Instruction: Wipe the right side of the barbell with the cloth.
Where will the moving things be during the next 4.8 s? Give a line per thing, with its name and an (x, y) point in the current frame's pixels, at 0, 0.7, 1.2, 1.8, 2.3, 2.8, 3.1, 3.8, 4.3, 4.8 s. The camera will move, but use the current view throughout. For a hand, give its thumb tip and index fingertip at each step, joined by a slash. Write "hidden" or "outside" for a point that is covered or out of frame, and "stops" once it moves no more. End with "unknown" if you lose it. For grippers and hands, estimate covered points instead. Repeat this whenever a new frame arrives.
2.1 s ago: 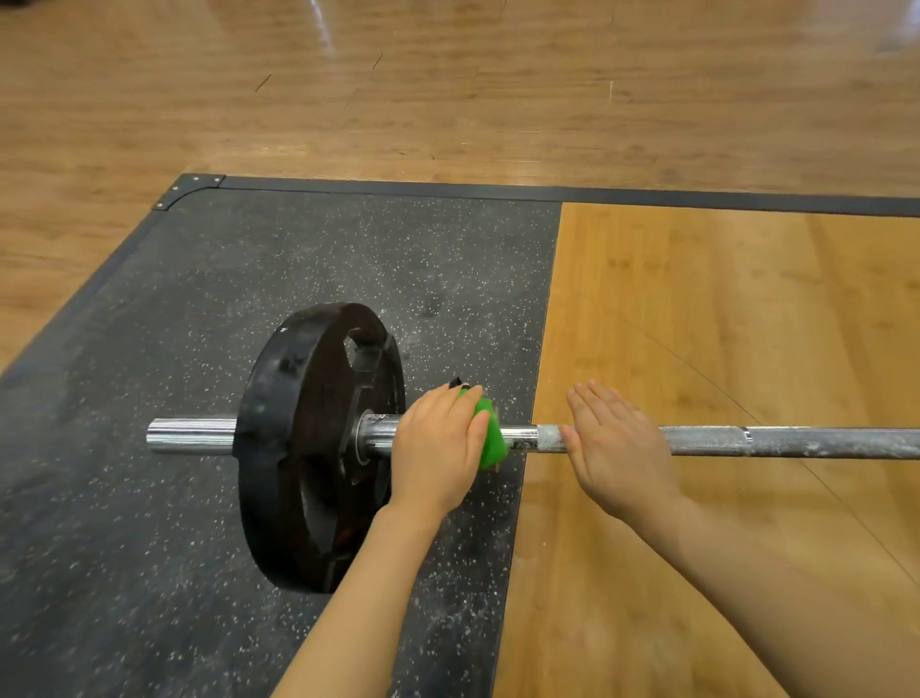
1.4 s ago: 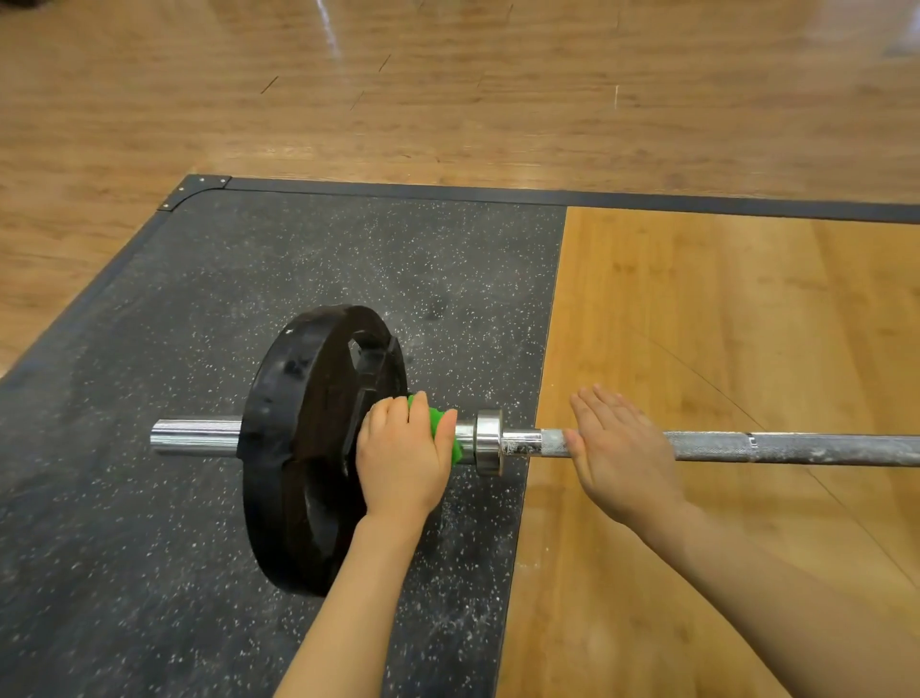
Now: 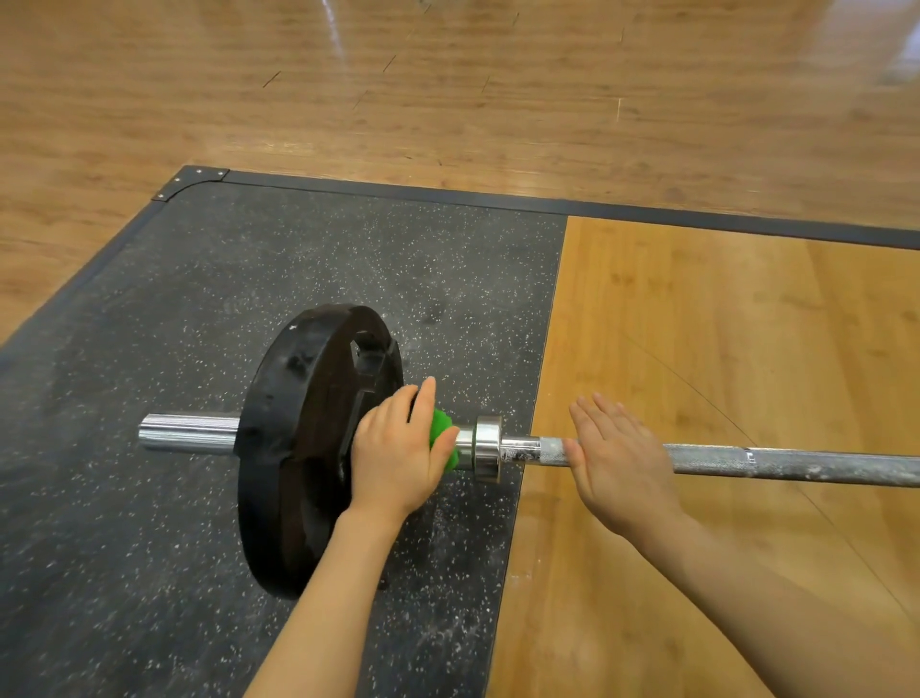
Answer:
green cloth with black trim: (440, 436) (466, 424) (528, 416) (526, 429) (518, 426) (554, 430) (561, 437) (546, 437) (591, 428) (584, 431)
steel barbell with black weight plate: (549, 452) (549, 439) (567, 423) (560, 435) (583, 431) (581, 433) (583, 431) (575, 432) stops
left hand: (453, 419)/(429, 383) (476, 396)/(467, 381) (534, 394)/(527, 378) (534, 417)/(525, 387) (569, 413)/(558, 389) (565, 422)/(546, 398) (565, 438)/(545, 410) (611, 413)/(594, 397) (638, 416)/(613, 402) (615, 415)/(597, 403)
right hand: (571, 422)/(586, 416) (571, 409)/(582, 408) (576, 413)/(580, 389) (646, 428)/(647, 398) (641, 428)/(642, 388) (644, 430)/(644, 394) (644, 426)/(643, 394) (711, 411)/(716, 386) stops

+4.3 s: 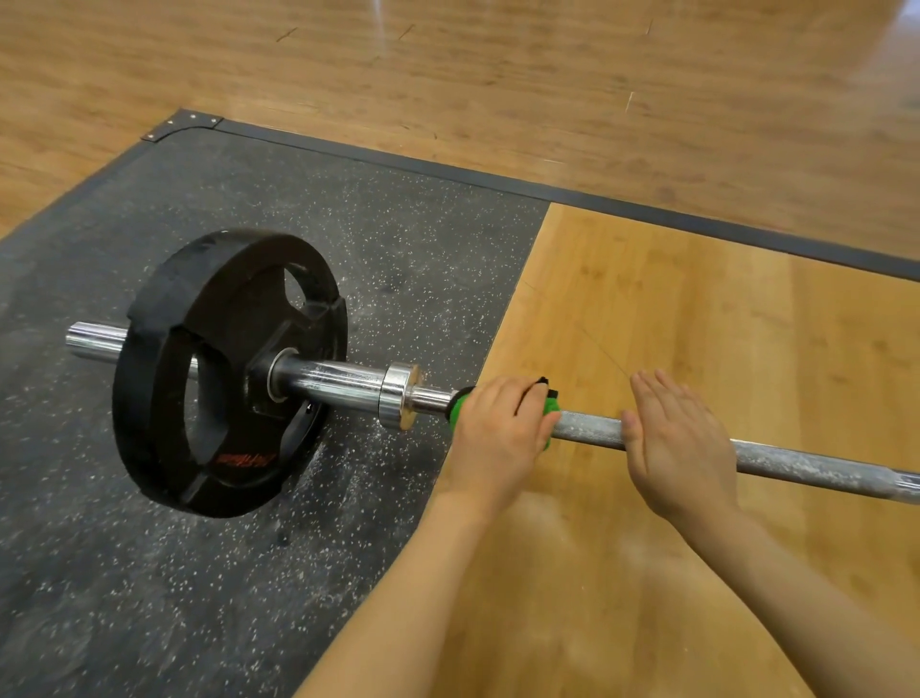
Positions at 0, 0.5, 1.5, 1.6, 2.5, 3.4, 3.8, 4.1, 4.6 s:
green cloth with black trim: (503, 409) (496, 411) (525, 423) (521, 423) (510, 415) (508, 376) (500, 345) (508, 318) (510, 315)
steel barbell with black weight plate: (496, 414) (491, 414) (495, 419) (497, 419) (491, 417) (499, 372) (505, 342) (507, 330) (511, 320)
left hand: (549, 401)/(532, 386) (528, 398)/(516, 385) (535, 413)/(522, 394) (533, 409)/(522, 390) (537, 410)/(527, 387) (530, 367)/(523, 345) (492, 343)/(491, 317) (517, 331)/(510, 304) (517, 317)/(510, 291)
right hand: (627, 407)/(643, 388) (627, 401)/(639, 388) (632, 451)/(626, 414) (632, 450)/(629, 413) (632, 451)/(629, 412) (629, 398)/(626, 367) (626, 367)/(628, 340) (631, 365)/(650, 330) (608, 358)/(627, 314)

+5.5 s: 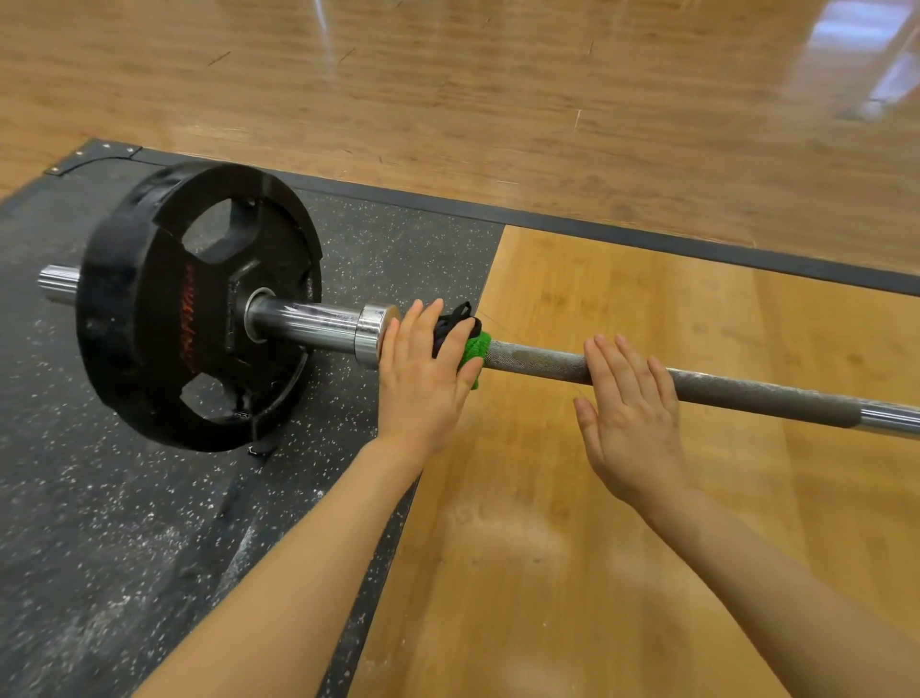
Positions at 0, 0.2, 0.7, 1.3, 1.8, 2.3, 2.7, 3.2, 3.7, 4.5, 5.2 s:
green cloth with black trim: (463, 343) (463, 343) (465, 339) (474, 303) (489, 265) (503, 267) (510, 276) (504, 293) (501, 318) (500, 354) (570, 377)
steel barbell with black weight plate: (466, 350) (465, 349) (466, 348) (473, 312) (485, 273) (486, 264) (483, 270) (473, 289) (463, 318) (447, 349) (445, 355)
left hand: (473, 350)/(460, 324) (484, 365)/(460, 325) (484, 353)/(468, 318) (487, 303)/(474, 288) (495, 262)/(487, 253) (505, 261)/(495, 251) (516, 260)/(504, 257) (508, 280)/(500, 269) (497, 301)/(495, 299) (567, 330)/(544, 353) (632, 362)/(599, 374)
right hand: (583, 389)/(594, 341) (581, 389)/(592, 342) (603, 395)/(632, 345) (610, 366)/(635, 322) (617, 332)/(637, 295) (620, 321)/(635, 287) (621, 329)/(635, 295) (656, 334)/(678, 304) (655, 375)/(680, 332) (673, 385)/(693, 358) (674, 394)/(691, 363)

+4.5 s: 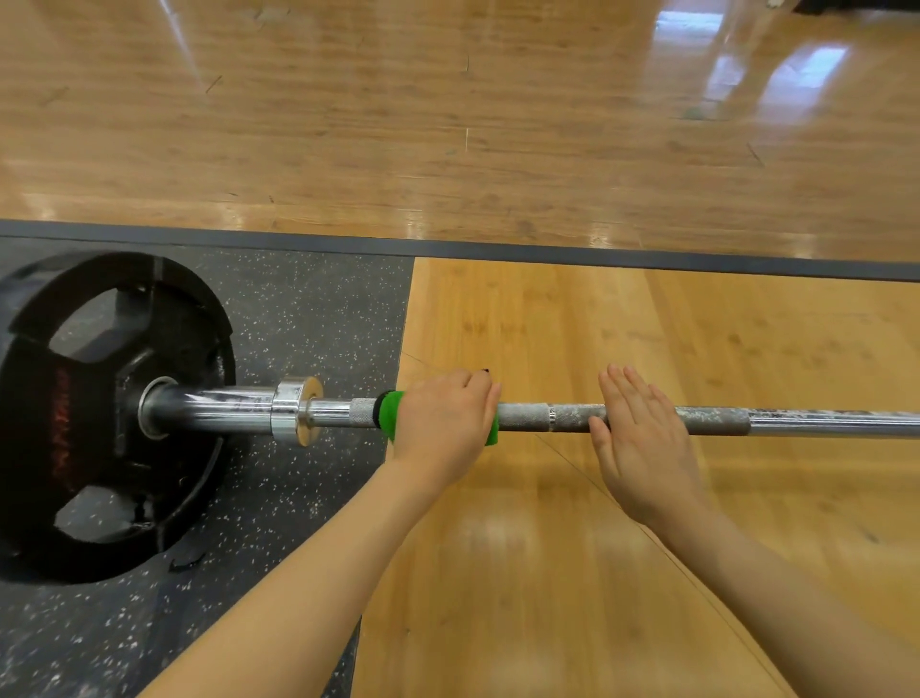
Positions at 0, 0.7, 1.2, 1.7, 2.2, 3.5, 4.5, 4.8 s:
green cloth with black trim: (431, 413) (502, 423) (475, 438) (489, 440) (492, 453) (521, 460) (502, 471) (465, 494)
steel barbell with black weight plate: (377, 413) (375, 421) (380, 423) (382, 426) (378, 436) (373, 476) (373, 478) (369, 497)
left hand: (491, 379)/(474, 402) (555, 401)/(528, 414) (420, 394)/(411, 380) (420, 380)/(409, 386) (419, 392)/(408, 404) (412, 431)/(404, 447) (412, 435)/(401, 448) (409, 453)/(398, 466)
right hand: (594, 413)/(607, 379) (597, 422)/(606, 385) (492, 418)/(498, 376) (484, 436)/(499, 413) (487, 439)/(489, 412) (538, 489)/(521, 432) (478, 493)/(489, 446) (440, 515)/(457, 469)

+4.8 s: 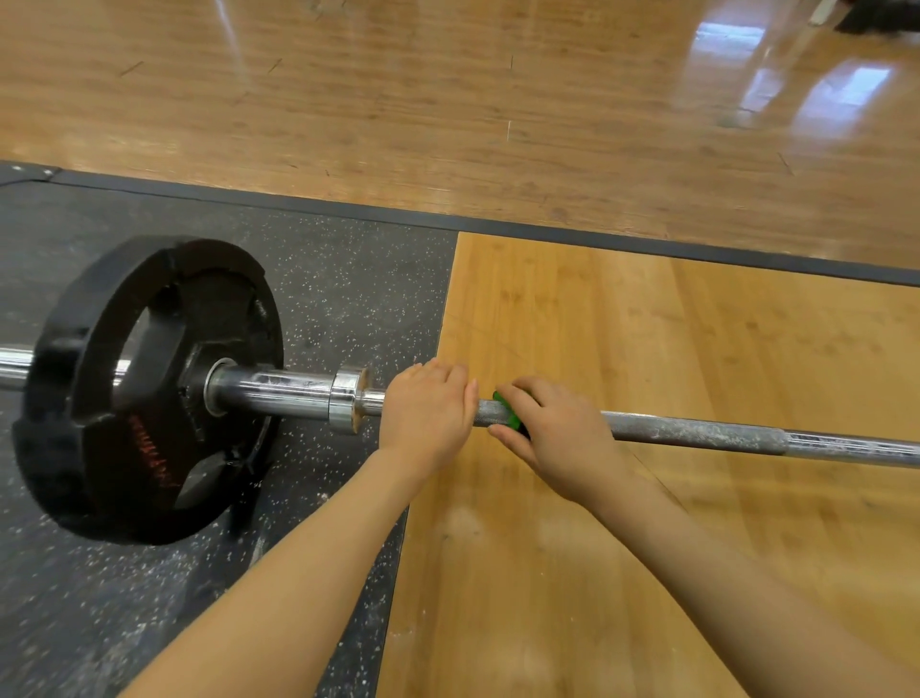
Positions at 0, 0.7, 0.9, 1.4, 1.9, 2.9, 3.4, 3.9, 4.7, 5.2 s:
green cloth with black trim: (512, 410) (485, 461) (510, 472) (507, 471) (577, 480) (462, 598) (540, 597) (569, 569) (601, 581) (672, 567)
steel barbell with black weight plate: (428, 409) (421, 465) (422, 472) (419, 471) (417, 488) (411, 606) (411, 601) (410, 569) (524, 574) (523, 565)
left hand: (467, 372)/(453, 388) (435, 417)/(425, 417) (435, 424)/(422, 427) (433, 425)/(422, 433) (430, 448)/(419, 461) (419, 530)/(410, 510) (423, 525)/(415, 504) (426, 497)/(416, 476) (557, 518)/(533, 500) (553, 509)/(530, 492)
right hand: (492, 420)/(503, 394) (472, 462)/(479, 448) (497, 475)/(508, 453) (496, 476)/(506, 461) (558, 466)/(557, 443) (447, 610)/(458, 572) (522, 606)/(531, 563) (558, 578)/(562, 531) (588, 586)/(592, 541) (657, 567)/(661, 532)

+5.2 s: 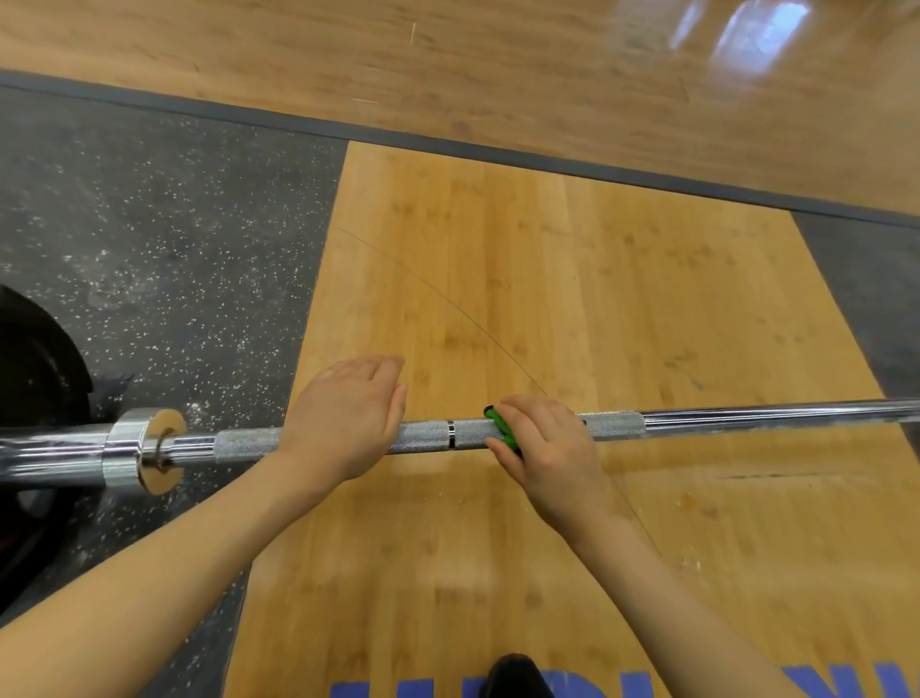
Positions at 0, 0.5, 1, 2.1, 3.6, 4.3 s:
green cloth with black trim: (505, 429) (494, 427) (491, 409) (484, 293) (512, 292) (537, 264)
steel barbell with black weight plate: (374, 439) (375, 436) (374, 416) (377, 299) (379, 286) (381, 261)
left hand: (398, 385)/(387, 378) (397, 380)/(387, 371) (399, 356)/(389, 345) (422, 301)/(403, 281) (420, 284)/(404, 270) (422, 255)/(405, 256)
right hand: (487, 428)/(502, 404) (480, 429)/(493, 399) (478, 410)/(488, 380) (467, 292)/(482, 269) (503, 294)/(513, 276) (526, 260)/(535, 240)

